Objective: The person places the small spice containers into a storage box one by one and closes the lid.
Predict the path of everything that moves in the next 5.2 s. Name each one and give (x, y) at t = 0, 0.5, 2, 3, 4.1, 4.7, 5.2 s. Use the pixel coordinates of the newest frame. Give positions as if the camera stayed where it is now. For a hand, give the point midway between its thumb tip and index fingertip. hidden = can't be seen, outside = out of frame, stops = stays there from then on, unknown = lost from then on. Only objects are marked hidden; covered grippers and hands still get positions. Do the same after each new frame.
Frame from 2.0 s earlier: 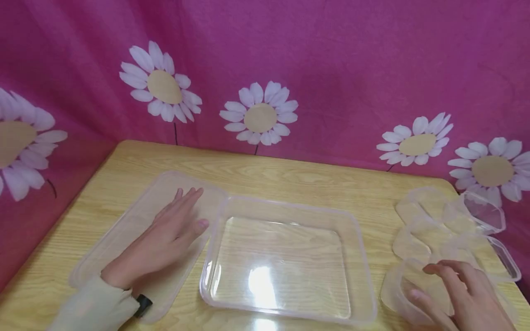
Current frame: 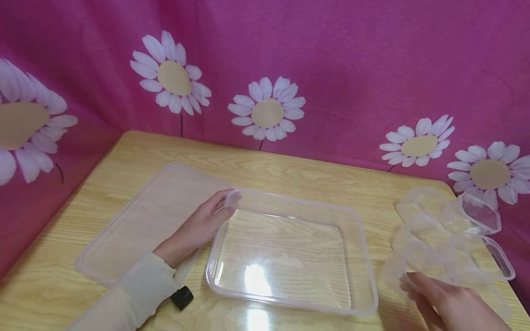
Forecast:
small clear plastic container: (418, 274) (419, 245) (304, 220) (246, 252) (239, 257) stops
right hand: (401, 288) (395, 259) (287, 237) (245, 270) (228, 284) stops

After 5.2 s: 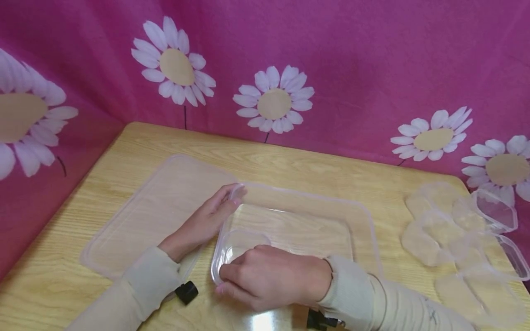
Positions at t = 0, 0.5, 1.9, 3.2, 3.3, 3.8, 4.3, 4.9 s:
right hand: (233, 283) (232, 285) (243, 272) (351, 211) (359, 208) (393, 212) (422, 215) (430, 226)

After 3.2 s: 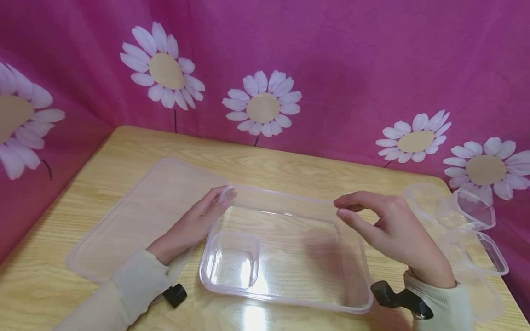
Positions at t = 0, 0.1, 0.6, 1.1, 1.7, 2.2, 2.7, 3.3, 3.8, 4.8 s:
small clear plastic container: (414, 236) (414, 236) (414, 236) (414, 236) (420, 236) (419, 237) (412, 236) (407, 227) (400, 215) (393, 196)
right hand: (337, 210) (344, 207) (378, 211) (406, 214) (413, 225) (411, 226) (396, 239) (396, 229) (393, 220) (384, 201)

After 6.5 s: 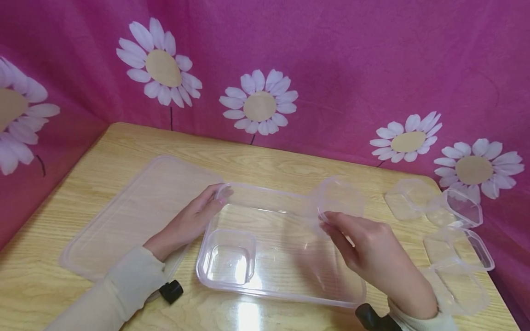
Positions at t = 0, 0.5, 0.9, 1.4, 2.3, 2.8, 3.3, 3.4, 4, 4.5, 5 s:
small clear plastic container: (338, 203) (321, 217) (313, 227) (298, 240) (286, 249) (283, 252) (280, 254) (280, 255) (278, 259) stops
right hand: (324, 222) (307, 234) (295, 245) (286, 256) (277, 269) (274, 271) (274, 275) (274, 276) (267, 283) (265, 286) (265, 287)

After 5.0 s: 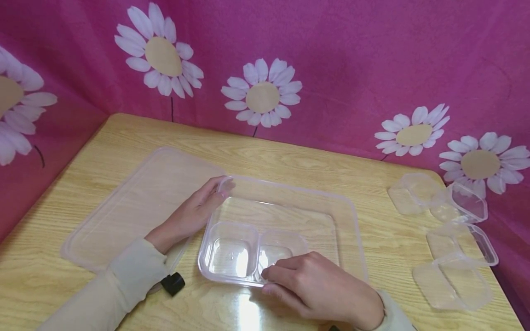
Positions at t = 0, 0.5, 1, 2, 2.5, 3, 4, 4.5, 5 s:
right hand: (267, 281) (267, 283) (267, 282) (282, 267) (314, 235) (344, 221) (396, 221) (424, 228) (423, 232)

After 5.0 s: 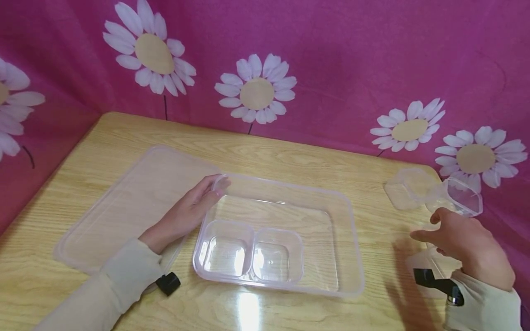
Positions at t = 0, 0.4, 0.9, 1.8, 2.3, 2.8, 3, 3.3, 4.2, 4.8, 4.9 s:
small clear plastic container: (439, 270) (435, 267) (424, 255) (408, 242) (392, 230) (383, 217) (381, 211) (379, 200) (366, 191) (352, 190) (350, 191)
right hand: (419, 228) (411, 229) (405, 230) (394, 233) (383, 234) (376, 225) (374, 221) (372, 217) (371, 214) (362, 215) (361, 216)

